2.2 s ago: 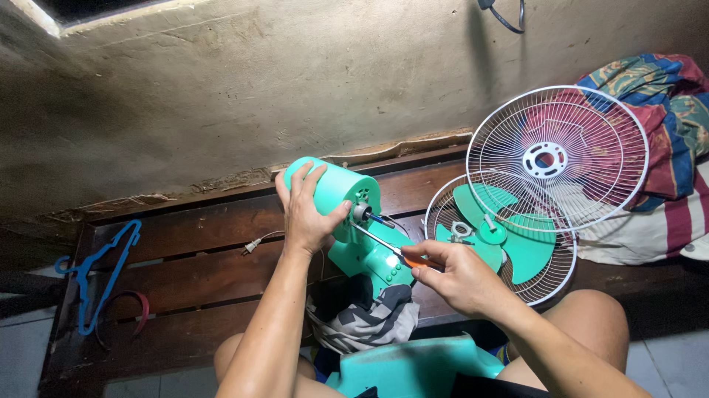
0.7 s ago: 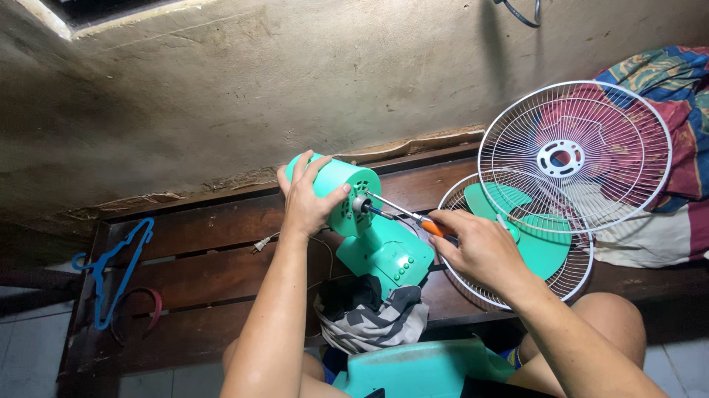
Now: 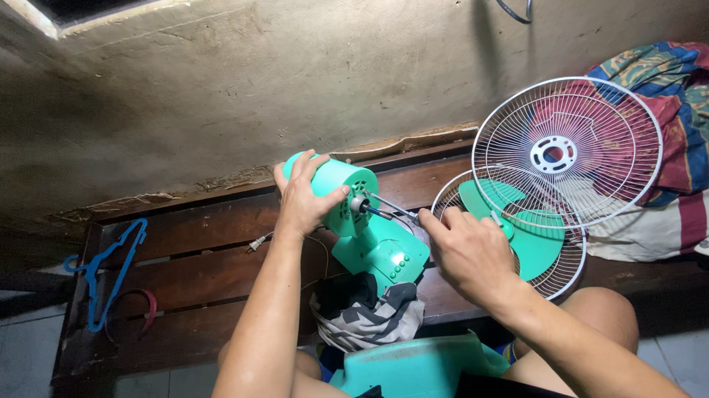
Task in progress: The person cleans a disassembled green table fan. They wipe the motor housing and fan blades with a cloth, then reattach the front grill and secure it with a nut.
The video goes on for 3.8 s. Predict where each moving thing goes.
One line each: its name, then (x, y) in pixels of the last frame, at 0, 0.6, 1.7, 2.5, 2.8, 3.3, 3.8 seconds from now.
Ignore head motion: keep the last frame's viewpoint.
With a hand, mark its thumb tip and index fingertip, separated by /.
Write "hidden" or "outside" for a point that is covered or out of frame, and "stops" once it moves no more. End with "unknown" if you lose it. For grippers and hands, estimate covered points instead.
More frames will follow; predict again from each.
green table fan body: (352, 213) (349, 211) (352, 213) (355, 216) (350, 214) (353, 202) (348, 197)
orange-handled screwdriver: (410, 214) (404, 216) (406, 217) (442, 234) (421, 208) (393, 205) (387, 206)
left hand: (347, 194)/(326, 159) (350, 197)/(329, 162) (354, 198)/(335, 163) (362, 204)/(335, 163) (355, 219)/(283, 179) (358, 220)/(290, 177) (351, 212)/(290, 180)
right hand: (434, 238)/(425, 216) (432, 249)/(410, 219) (435, 243)/(414, 215) (447, 260)/(455, 243) (410, 234)/(420, 237) (382, 225)/(389, 232) (373, 222)/(380, 229)

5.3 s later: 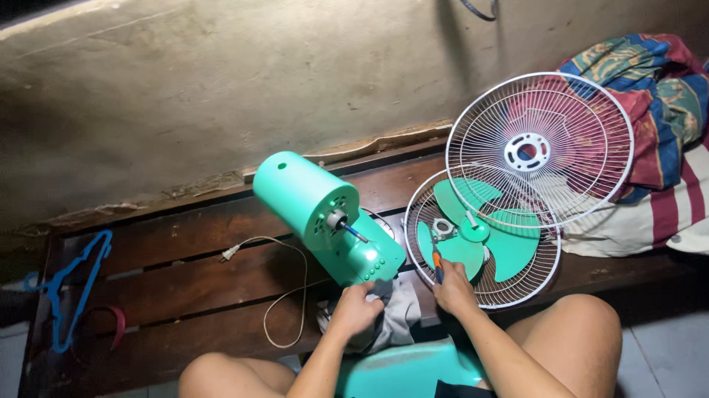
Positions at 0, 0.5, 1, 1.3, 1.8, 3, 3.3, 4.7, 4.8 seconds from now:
black and grey cloth: (382, 315) (378, 307) (370, 304) (373, 301) (375, 306) (373, 326) (364, 331) (337, 285) (345, 272)
left hand: (377, 302)/(372, 286) (372, 273)/(366, 256) (370, 265)/(350, 240) (371, 263)/(360, 256) (370, 266)/(358, 259) (354, 320)/(369, 292) (338, 308)/(350, 285) (307, 198)/(306, 176) (305, 196)/(305, 173)
right hand: (436, 283)/(443, 255) (388, 297)/(390, 267) (381, 284)/(372, 267) (392, 287)/(392, 260) (378, 281)/(383, 263) (397, 319)/(393, 263) (386, 319)/(384, 299) (352, 283)/(358, 250) (363, 266)/(369, 233)

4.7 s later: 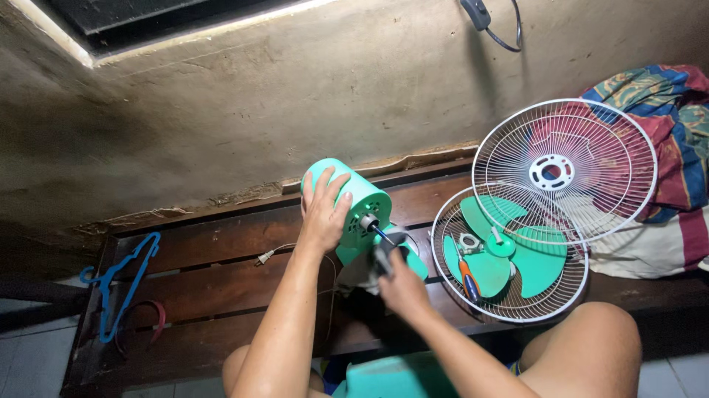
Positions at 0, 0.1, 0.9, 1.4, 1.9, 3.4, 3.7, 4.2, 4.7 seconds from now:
black and grey cloth: (371, 276) (379, 265) (387, 282) (385, 286) (384, 288) (387, 286) (394, 295) stops
left hand: (349, 197)/(347, 179) (347, 196)/(347, 176) (344, 193)/(345, 179) (344, 193)/(346, 178) (340, 191)/(346, 179) (319, 219)/(309, 205) (338, 201)/(296, 211) (340, 200)/(303, 212) (342, 201)/(309, 202)
right hand: (381, 280)/(388, 250) (392, 265)/(398, 235) (391, 244)/(400, 247) (392, 246)/(393, 245) (389, 247)/(390, 247) (395, 247)/(398, 249) (402, 264)/(406, 255) (392, 269)/(397, 259) (396, 268)/(398, 262)

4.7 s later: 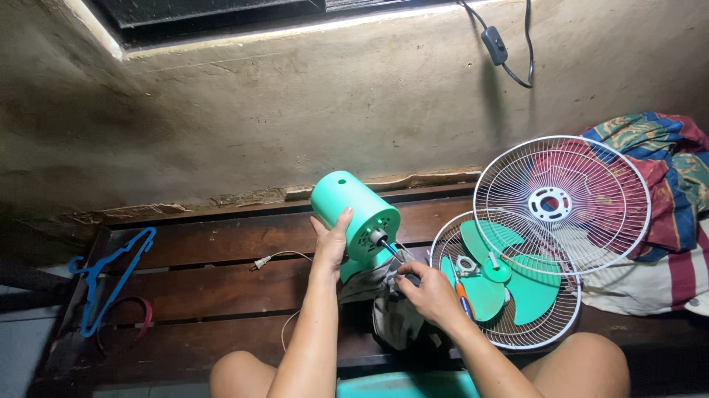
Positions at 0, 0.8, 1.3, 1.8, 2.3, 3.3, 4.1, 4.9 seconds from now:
black and grey cloth: (390, 307) (389, 303) (387, 302) (389, 302) (395, 307) (396, 312) (404, 317) (399, 299)
left hand: (352, 209)/(316, 208) (357, 215)/(325, 187) (372, 226)/(360, 199) (369, 230)/(360, 200) (367, 234)/(344, 202) (384, 291)/(392, 281) (405, 303)/(408, 287) (489, 287)/(486, 269)
right hand: (398, 279)/(400, 273) (398, 260)/(398, 263) (397, 260)/(397, 261) (396, 261)/(395, 264) (395, 288)/(395, 285) (395, 305)/(393, 298) (476, 263)/(487, 259) (528, 273)/(521, 276)

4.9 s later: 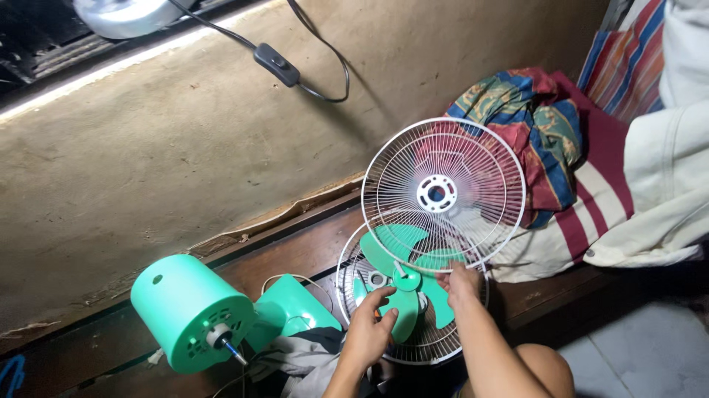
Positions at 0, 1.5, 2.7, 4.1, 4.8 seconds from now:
black and grey cloth: (301, 363) (339, 361) (307, 367) outside outside
white rear fan grill with center hole: (439, 195) outside outside outside outside
left hand: (395, 312)/(391, 290) (115, 385)/(119, 336) outside/(108, 387) outside/(140, 382) outside/(189, 392)
right hand: (451, 260)/(446, 264) (360, 355)/(382, 316) outside (268, 318)/(239, 280) (289, 327)/(251, 275)

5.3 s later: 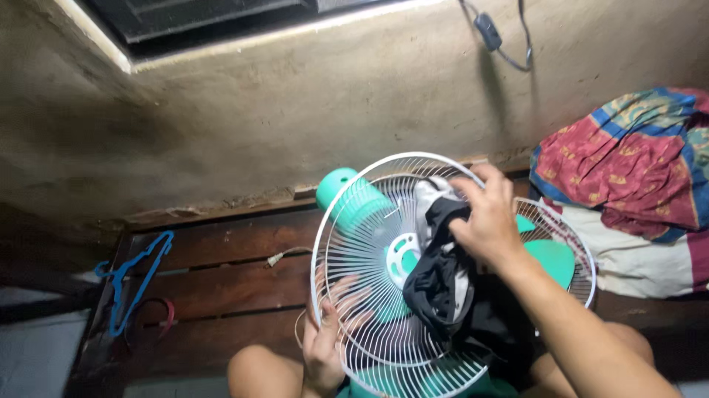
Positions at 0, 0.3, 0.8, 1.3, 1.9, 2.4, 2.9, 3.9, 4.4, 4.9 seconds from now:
black and grey cloth: (454, 276) (467, 272) (470, 266) (453, 256) (472, 284) (456, 276) (470, 243) (457, 247) (472, 214) (451, 223)
white rear fan grill with center hole: (412, 268) (421, 256) (457, 265) (467, 264) (430, 233) (408, 226) (387, 221) (410, 218) (389, 210) (397, 218)
left hand: (323, 301)/(327, 269) (331, 282)/(338, 255) (350, 288)/(350, 258) (368, 282)/(366, 249) (340, 277)/(353, 260) (328, 276)/(332, 245) (305, 275)/(296, 245) (326, 286)/(309, 256) (315, 285)/(306, 263) (322, 288)/(321, 279)
right hand: (460, 218)/(455, 183) (436, 227)/(416, 199) (421, 211)/(405, 182) (439, 186)/(436, 161) (397, 319)/(366, 298) (414, 358)/(378, 317) (459, 253)/(445, 241) (375, 312)/(344, 287) (444, 227)/(440, 200) (410, 210)/(399, 189)

